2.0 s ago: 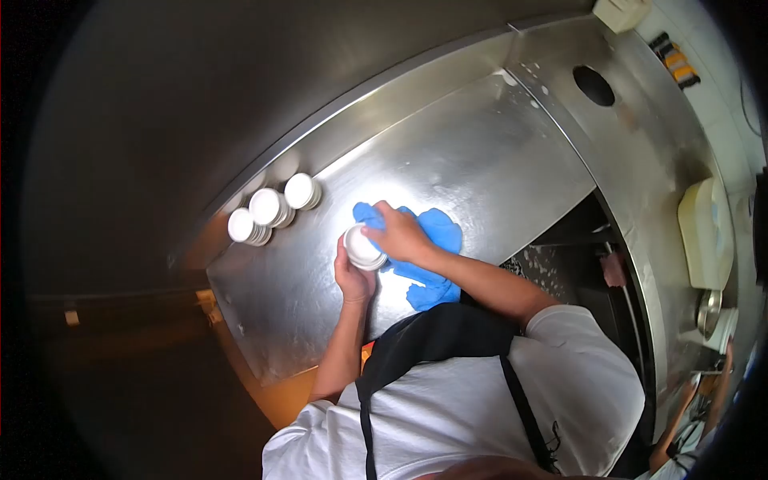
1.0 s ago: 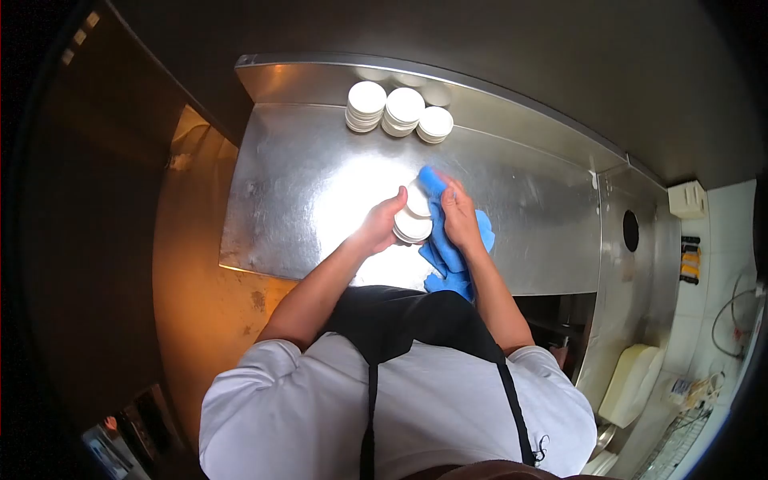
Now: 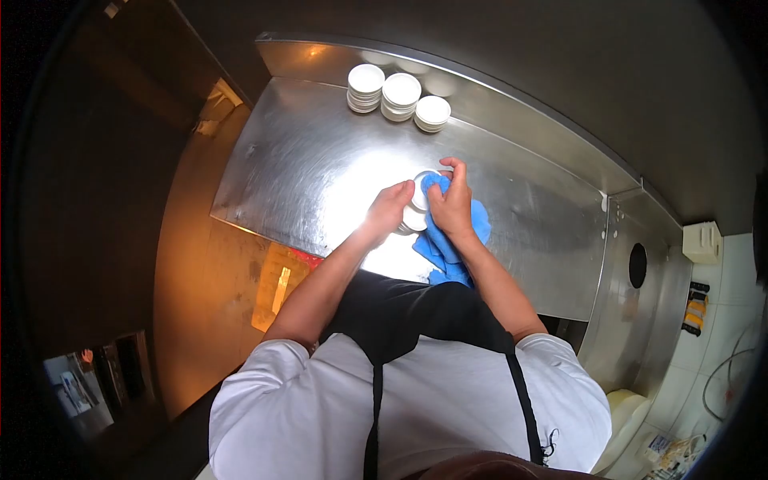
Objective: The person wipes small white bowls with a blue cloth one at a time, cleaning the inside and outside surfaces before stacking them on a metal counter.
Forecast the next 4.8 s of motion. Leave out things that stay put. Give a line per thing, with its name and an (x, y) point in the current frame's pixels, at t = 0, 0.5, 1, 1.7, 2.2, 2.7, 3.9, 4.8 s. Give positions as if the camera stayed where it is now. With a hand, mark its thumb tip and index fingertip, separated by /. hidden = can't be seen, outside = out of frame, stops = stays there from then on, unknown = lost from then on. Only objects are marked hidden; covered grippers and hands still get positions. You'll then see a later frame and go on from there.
blue cloth: (448, 240) (447, 238) (448, 233) (454, 246) (453, 243) (449, 232) (457, 235) (460, 191)
stack of small white bowls: (414, 218) (413, 215) (418, 212) (421, 212) (428, 226) hidden (419, 207) (386, 188)
small white bowl: (425, 190) (423, 187) (418, 184) (418, 181) (428, 196) (427, 178) (418, 174) (434, 107)
left hand: (409, 183)/(422, 189) (413, 182)/(411, 189) (432, 179)/(438, 181) (436, 186)/(441, 187) (449, 194)/(454, 193) (428, 171)/(435, 179) (423, 177)/(428, 182) (364, 175)/(394, 160)
right hand: (426, 186)/(442, 161) (435, 179)/(445, 160) (432, 174)/(436, 168) (434, 195)/(436, 186) (448, 178)/(446, 178) (439, 189)/(450, 163) (427, 182)/(430, 170) (489, 127)/(467, 132)

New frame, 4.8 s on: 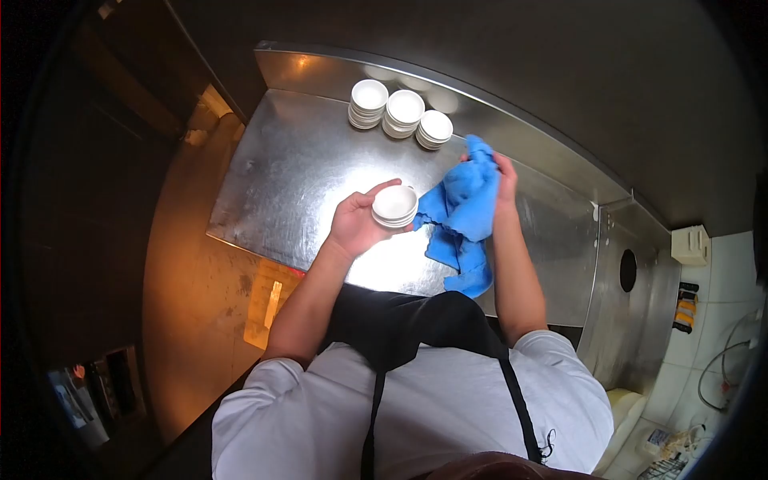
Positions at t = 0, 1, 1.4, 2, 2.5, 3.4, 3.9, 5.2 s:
blue cloth: (466, 210) (465, 226) (459, 236) (437, 237) (444, 229) (442, 242) (445, 241) (451, 247)
stack of small white bowls: (395, 209) (396, 207) (402, 208) (400, 203) (412, 220) (415, 226) (419, 230) (417, 219)
small white bowl: (395, 202) (403, 200) (409, 197) (421, 188) (433, 190) (429, 207) (431, 208) (428, 200)
left hand: (374, 197)/(401, 180) (400, 180)/(417, 177) (409, 185)/(418, 177) (408, 171)/(419, 173) (416, 191)/(422, 193) (421, 195)/(425, 197) (425, 199)/(430, 199) (418, 187)/(429, 191)
right hand: (495, 147)/(472, 152) (413, 223)/(413, 217) (419, 209)/(420, 201) (424, 211)/(429, 190) (455, 178)/(451, 178) (430, 210)/(442, 182) (440, 196)/(447, 185) (444, 210)/(435, 204)

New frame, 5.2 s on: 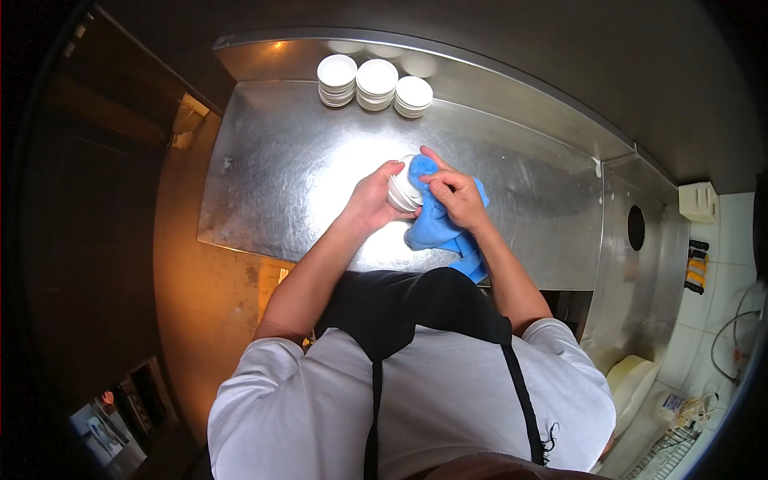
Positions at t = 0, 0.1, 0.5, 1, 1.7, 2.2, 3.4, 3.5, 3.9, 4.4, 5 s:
blue cloth: (440, 222) (441, 226) (446, 218) (447, 190) (436, 174) (463, 184) (468, 193) stops
stack of small white bowls: (402, 196) (407, 200) (394, 190) (388, 186) (378, 176) (382, 190) (381, 182) (382, 187) (389, 195) (397, 204) (402, 201)
small white bowl: (409, 175) (414, 179) (409, 163) (421, 100) (414, 90) stops
small white bowl: hidden hidden hidden (390, 181) (382, 171) (388, 180) (401, 174) (408, 166) (394, 169) (395, 175) (398, 167)
left hand: (399, 161)/(412, 164) (404, 165)/(412, 168) (386, 151)/(404, 149) (367, 151)/(393, 160) (360, 156)/(382, 149) (382, 160)/(393, 155) (382, 150)/(396, 149) (386, 158)/(394, 155) (390, 160)/(394, 160) (413, 161)/(422, 166) (408, 159)/(421, 164)
right hand: (429, 183)/(419, 177) (422, 189)/(416, 181) (442, 175)/(443, 171) (422, 118)/(430, 113) (453, 129)/(452, 124) (392, 183)/(390, 175) (409, 166)/(414, 154) (422, 161)/(425, 151) (408, 166)/(413, 156) (406, 169)/(412, 164) (416, 171)/(419, 166)

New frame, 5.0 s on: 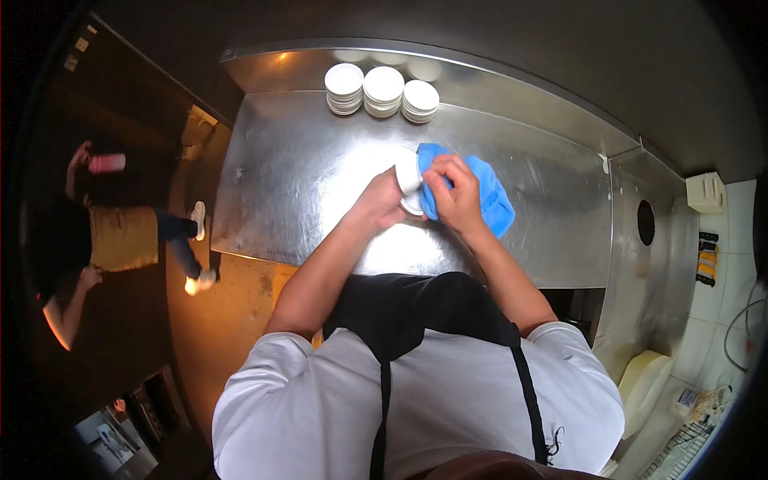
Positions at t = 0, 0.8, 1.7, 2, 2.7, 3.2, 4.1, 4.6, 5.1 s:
blue cloth: (480, 190) (477, 191) (439, 170) (471, 181) (475, 185) (485, 192) (493, 192) (486, 195) (494, 196)
stack of small white bowls: (413, 204) hidden (384, 160) (397, 168) (397, 167) (401, 170) (414, 175) (414, 163) (414, 163)
small white bowl: (408, 172) (410, 151) (424, 93) stops
small white bowl: hidden hidden (388, 153) (400, 158) (403, 157) (417, 149) (418, 140) (425, 124) (424, 118)
left hand: (418, 162)/(430, 168) (406, 147)/(410, 155) (357, 135)/(387, 133) (390, 129)/(408, 138) (393, 130)/(409, 137) (392, 130)/(414, 138) (413, 141)/(424, 142) (413, 129)/(424, 133) (409, 123)/(422, 123)
right hand: (425, 174)/(428, 169) (420, 169)/(433, 153) (452, 118)/(447, 120) (404, 161)/(403, 153) (403, 169)/(402, 160) (425, 148)/(426, 142) (440, 145)/(440, 134) (432, 156)/(430, 152) (442, 155)/(443, 148)

